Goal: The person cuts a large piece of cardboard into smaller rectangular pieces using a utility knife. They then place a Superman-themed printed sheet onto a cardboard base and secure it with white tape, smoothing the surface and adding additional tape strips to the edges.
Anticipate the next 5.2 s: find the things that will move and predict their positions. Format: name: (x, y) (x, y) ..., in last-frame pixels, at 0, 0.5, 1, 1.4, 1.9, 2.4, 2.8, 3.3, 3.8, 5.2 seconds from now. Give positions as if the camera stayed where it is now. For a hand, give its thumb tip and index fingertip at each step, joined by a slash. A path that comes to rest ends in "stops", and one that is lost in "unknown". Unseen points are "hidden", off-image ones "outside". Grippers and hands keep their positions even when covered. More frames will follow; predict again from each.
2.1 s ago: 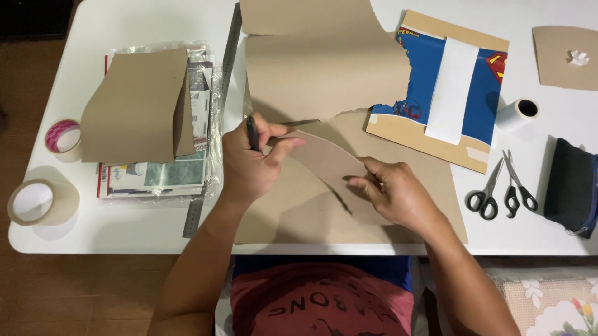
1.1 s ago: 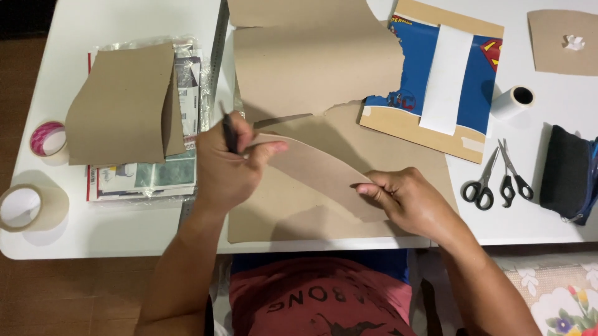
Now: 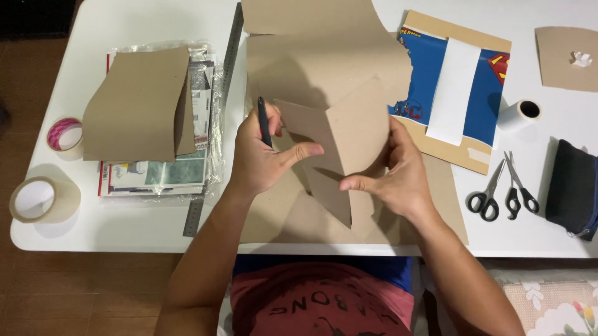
black and red utility knife: (264, 125) (293, 132) (295, 84) (265, 61) (270, 107) (265, 111) (276, 111) (254, 109) (273, 119) (234, 90)
smooth-edged cardboard strip: (361, 129) (375, 139) (365, 175) (375, 151) (374, 125) (381, 112) (386, 121) (440, 114) (372, 133) (391, 180)
ragged-edged cardboard strip: (308, 149) (331, 145) (314, 169) (306, 137) (316, 116) (313, 112) (321, 120) (304, 128) (317, 119) (319, 169)
left hand: (319, 146)/(271, 134) (342, 144)/(312, 120) (353, 116)/(293, 109) (328, 93)/(276, 89) (319, 121)/(275, 109) (313, 116)/(276, 117) (323, 118)/(287, 122) (295, 104)/(266, 115) (317, 132)/(276, 123) (240, 101)/(226, 110)
right hand: (338, 189)/(377, 110) (370, 137)/(398, 125) (361, 138)/(359, 140) (383, 153)/(391, 145) (378, 127)/(394, 107) (369, 134)/(385, 125) (380, 134)/(391, 132) (411, 132)/(417, 127) (362, 171)/(384, 138) (400, 225)/(434, 192)

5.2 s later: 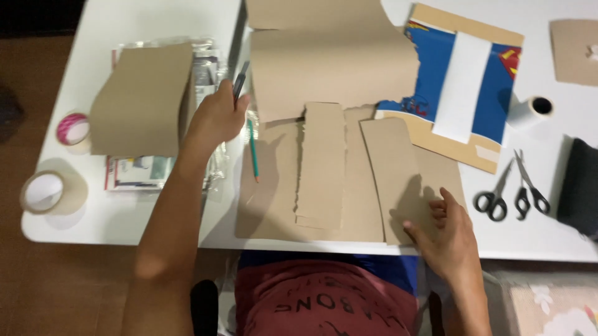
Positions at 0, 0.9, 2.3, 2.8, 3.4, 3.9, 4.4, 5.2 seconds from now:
black and red utility knife: (239, 86) hidden hidden hidden (224, 29) (280, 88) (275, 100) (275, 100)
smooth-edged cardboard strip: (394, 179) (394, 179) (394, 179) (394, 179) (394, 179) (388, 180) (389, 155) (370, 164)
large torn cardboard sheet: (330, 49) outside hidden outside stops
left hand: (245, 96)/(232, 105) outside unknown
right hand: (406, 224)/(441, 191) (395, 212)/(414, 187) unknown

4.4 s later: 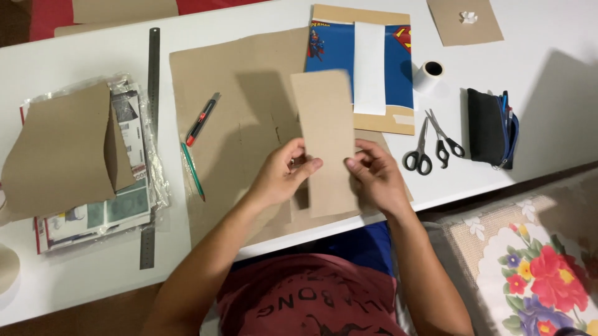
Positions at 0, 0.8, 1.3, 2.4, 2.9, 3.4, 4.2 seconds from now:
smooth-edged cardboard strip: (328, 143) (317, 156) (303, 144) (304, 137) (318, 129) (348, 129) (353, 118)
left hand: (312, 162)/(310, 147) (314, 145)/(302, 134) (303, 134)/(296, 124) (309, 152)/(309, 115) (313, 150)/(314, 120) (339, 150)/(349, 124) (355, 131)/(357, 127)
right hand: (351, 160)/(355, 141) (382, 125)/(394, 99) (388, 124)/(394, 95) (385, 107)/(389, 104) (386, 100)/(391, 98) (391, 96)/(394, 92) (393, 94)/(396, 92)

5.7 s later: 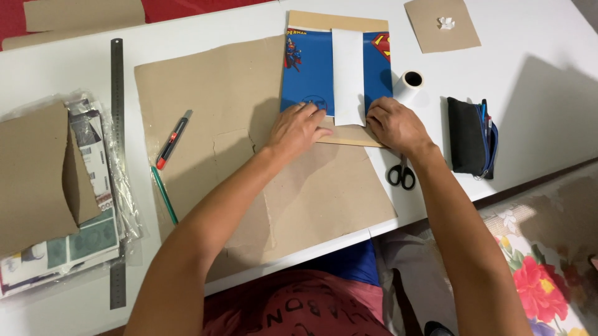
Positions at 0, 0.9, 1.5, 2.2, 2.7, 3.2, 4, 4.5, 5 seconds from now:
smooth-edged cardboard strip: (336, 132) (332, 131) (333, 131) (335, 130) (334, 128) (309, 147) (281, 211) stops
Superman sheet with white strip on tan backing: (337, 77) (337, 77) (337, 77) (337, 77) (338, 74) (300, 66) (264, 141) stops
left hand: (331, 134)/(323, 116) (334, 147)/(326, 110) (333, 147)/(324, 112) (310, 119)/(302, 101) (296, 117)/(280, 105) (257, 149)/(241, 131) (248, 209)/(220, 186) (274, 201)/(271, 194) (274, 201)/(274, 189)
right hand: (369, 118)/(370, 116) (332, 115)/(338, 91) (329, 142)/(335, 111) (356, 143)/(359, 122) (383, 140)/(401, 115) (364, 142)/(385, 111) (329, 196)/(331, 170) (307, 192)/(302, 180) (313, 198)/(303, 173)

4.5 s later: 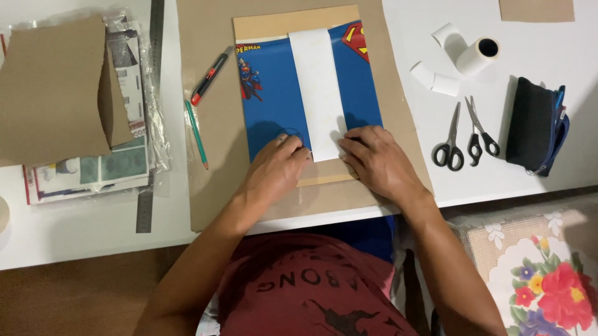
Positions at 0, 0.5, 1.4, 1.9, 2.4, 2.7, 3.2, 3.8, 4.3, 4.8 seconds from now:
left hand: (307, 160)/(305, 152) (307, 159)/(308, 148) (315, 146)/(312, 123) (311, 143)/(308, 117) (328, 148)/(324, 117) (330, 148)/(328, 120) (329, 126)/(334, 110) (333, 127)/(332, 99) (341, 137)/(329, 101) (333, 123)/(332, 100)
right hand: (344, 157)/(341, 143) (350, 164)/(344, 135) (343, 165)/(342, 139) (343, 164)/(343, 139) (342, 163)/(342, 142) (342, 165)/(341, 143) (339, 170)/(338, 144) (330, 184)/(329, 156) (326, 193)/(330, 168) (350, 155)/(349, 144)

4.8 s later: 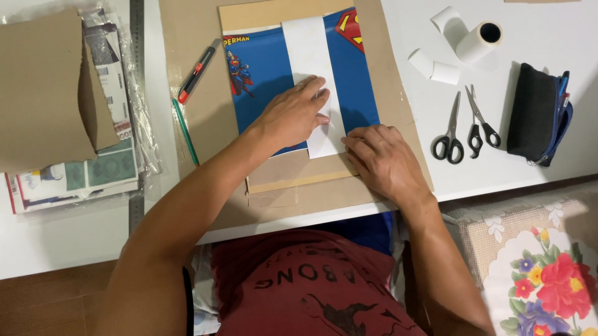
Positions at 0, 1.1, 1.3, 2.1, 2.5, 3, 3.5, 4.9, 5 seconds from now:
left hand: (328, 118)/(327, 93) (317, 123)/(324, 102) (315, 125)/(316, 113) (307, 122)/(320, 113) (306, 122)/(320, 113) (305, 126)/(321, 112) (304, 124)/(323, 115) (312, 145)/(322, 113) (311, 146)/(322, 113)
right hand: (347, 152)/(345, 140) (333, 131)/(331, 128) (338, 123)/(340, 118) (320, 152)/(325, 154) (319, 158)/(325, 160) (307, 154)/(304, 152) (303, 162)/(300, 159) (273, 167)/(277, 168) (268, 165)/(272, 164)

